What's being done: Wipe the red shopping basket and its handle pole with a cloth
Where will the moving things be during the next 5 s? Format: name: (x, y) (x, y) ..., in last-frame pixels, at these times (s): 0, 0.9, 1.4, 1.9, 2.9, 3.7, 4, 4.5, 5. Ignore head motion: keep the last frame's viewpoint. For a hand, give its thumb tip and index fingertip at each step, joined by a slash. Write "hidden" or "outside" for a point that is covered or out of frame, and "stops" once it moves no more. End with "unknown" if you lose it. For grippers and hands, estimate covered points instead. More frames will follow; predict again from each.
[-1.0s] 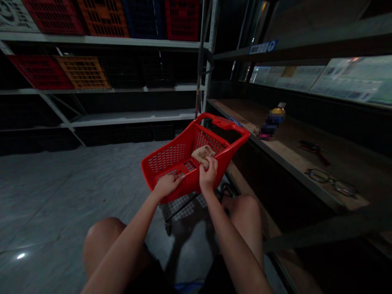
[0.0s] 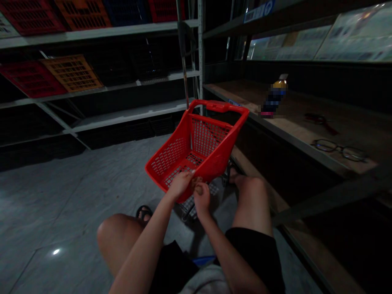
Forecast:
red wheeled shopping basket with pole: (195, 152) (183, 162) (186, 158) (189, 157) (182, 158) (183, 153) (182, 153) (183, 153) (183, 150)
beige cloth: (198, 185) (211, 167) (216, 159) (215, 167) (190, 182) (184, 177) (187, 201) (191, 197) (196, 179)
left hand: (194, 171)/(192, 183) (178, 182)/(171, 194) (179, 181)/(174, 193) (184, 179)/(180, 192) (184, 179)/(190, 183) (174, 189)/(170, 196) (175, 185)/(171, 194) (177, 187)/(172, 197) (177, 188)/(173, 195)
right hand: (197, 188)/(196, 185) (210, 172)/(209, 170) (218, 163)/(217, 159) (215, 171)/(214, 167) (189, 192)/(185, 189) (187, 185)/(185, 182) (189, 204)/(188, 202) (191, 199)/(191, 199) (195, 184)/(195, 181)

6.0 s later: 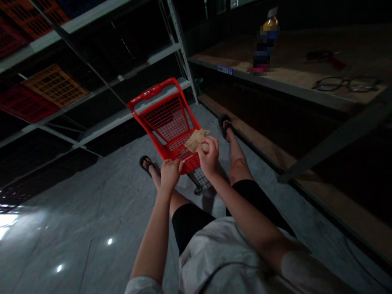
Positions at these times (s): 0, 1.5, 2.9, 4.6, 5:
red wheeled shopping basket with pole: (171, 129) (169, 139) (170, 144) (171, 147) (171, 147)
beige cloth: (197, 140) hidden (220, 148) (209, 145) (201, 172)
left hand: (184, 162)/(179, 167) (194, 153)/(194, 147) (207, 144)/(201, 146) (189, 151)/(183, 154) (189, 151)/(184, 153)

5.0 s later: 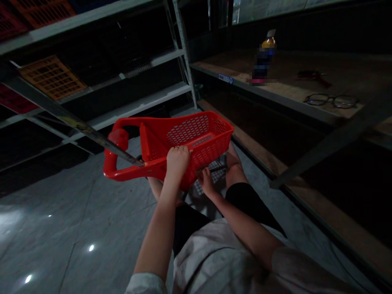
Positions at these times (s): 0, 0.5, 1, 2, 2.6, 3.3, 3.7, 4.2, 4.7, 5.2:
red wheeled shopping basket with pole: (173, 147) (170, 155) (169, 150) (166, 153) (169, 144) (166, 142) (165, 136) (161, 137) (166, 136) (176, 135)
beige cloth: (200, 174) (191, 153) (185, 156) (195, 142) (181, 143) (136, 87) (169, 130) (178, 122) (196, 126) (185, 134)
left hand: (190, 152)/(185, 154) (145, 166)/(135, 157) (133, 157)/(120, 148) (143, 164)/(136, 172) (157, 161)/(152, 161) (173, 145)/(166, 151) (177, 141)/(175, 147) (172, 136)/(175, 140) (160, 141)/(166, 146) (162, 145)/(168, 149)
right hand: (199, 173)/(199, 174) (191, 160)/(190, 158) (188, 158)/(186, 155) (201, 146)/(190, 143) (186, 146)/(176, 144) (134, 76)/(130, 45) (166, 128)/(165, 119) (178, 118)/(177, 105) (196, 132)/(195, 127) (186, 144)/(183, 136)

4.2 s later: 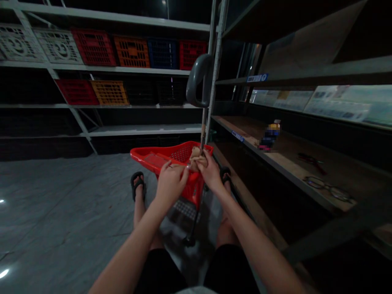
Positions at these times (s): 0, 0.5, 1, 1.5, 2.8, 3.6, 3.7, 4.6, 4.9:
red wheeled shopping basket with pole: (179, 166) (182, 166) (191, 168) (191, 169) (182, 174) (182, 177) (185, 174) (186, 175) (189, 169)
beige cloth: (197, 158) (207, 166) (198, 170) (213, 178) (218, 170) (219, 171) (226, 163) (216, 177) (230, 151)
left hand: (189, 168)/(188, 172) (176, 168)/(178, 174) (178, 173)/(179, 178) (181, 174)/(183, 179) (157, 163)/(160, 164) (174, 179)/(174, 174) (176, 177)/(175, 172) (172, 182)/(167, 192) (184, 177)/(179, 185)
right hand: (198, 156)/(200, 146) (206, 171)/(206, 165) (197, 179)/(196, 171) (211, 180)/(209, 172) (218, 180)/(217, 169) (227, 180)/(221, 170) (232, 166)/(226, 162) (221, 189)/(216, 176) (234, 158)/(229, 152)

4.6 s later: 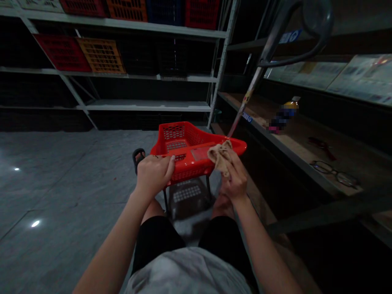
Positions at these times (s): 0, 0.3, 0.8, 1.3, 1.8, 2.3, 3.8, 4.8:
beige cloth: (220, 156) (236, 130) (214, 149) (222, 156) (225, 138) (222, 139) (204, 151) (203, 154)
left hand: (172, 159)/(166, 168) (185, 154)/(180, 162) (204, 167)/(208, 173) (216, 164)/(214, 169) (214, 167)/(216, 166) (179, 154)/(182, 161) (186, 158)/(190, 164) (190, 156)/(192, 161)
right hand: (223, 169)/(220, 155) (240, 138)/(235, 132) (220, 156)/(211, 147) (228, 166)/(223, 154) (231, 149)/(226, 144) (228, 149)/(222, 138) (209, 147)/(199, 149) (210, 158)/(203, 152)

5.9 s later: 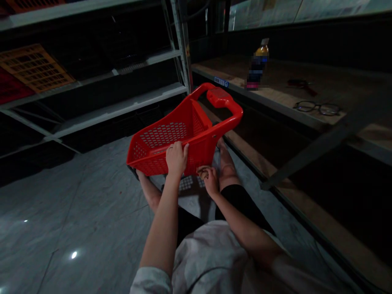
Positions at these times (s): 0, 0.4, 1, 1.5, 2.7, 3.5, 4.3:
red wheeled shopping basket with pole: (183, 139) (185, 138) (181, 140) (180, 140) (181, 146) stops
beige cloth: (203, 171) (220, 142) (205, 131) (200, 155) (190, 167) (204, 162) (198, 142)
left hand: (188, 145)/(183, 148) (188, 147)/(184, 148) (168, 155)/(165, 157) (174, 157)/(167, 163) (181, 161)/(176, 167) (183, 162)/(178, 168) (167, 173)/(168, 177)
right hand: (208, 171)/(204, 170) (217, 151)/(217, 145) (204, 140)/(203, 134) (206, 154)/(204, 151) (189, 176)/(185, 173) (208, 161)/(206, 158) (197, 148)/(197, 144)

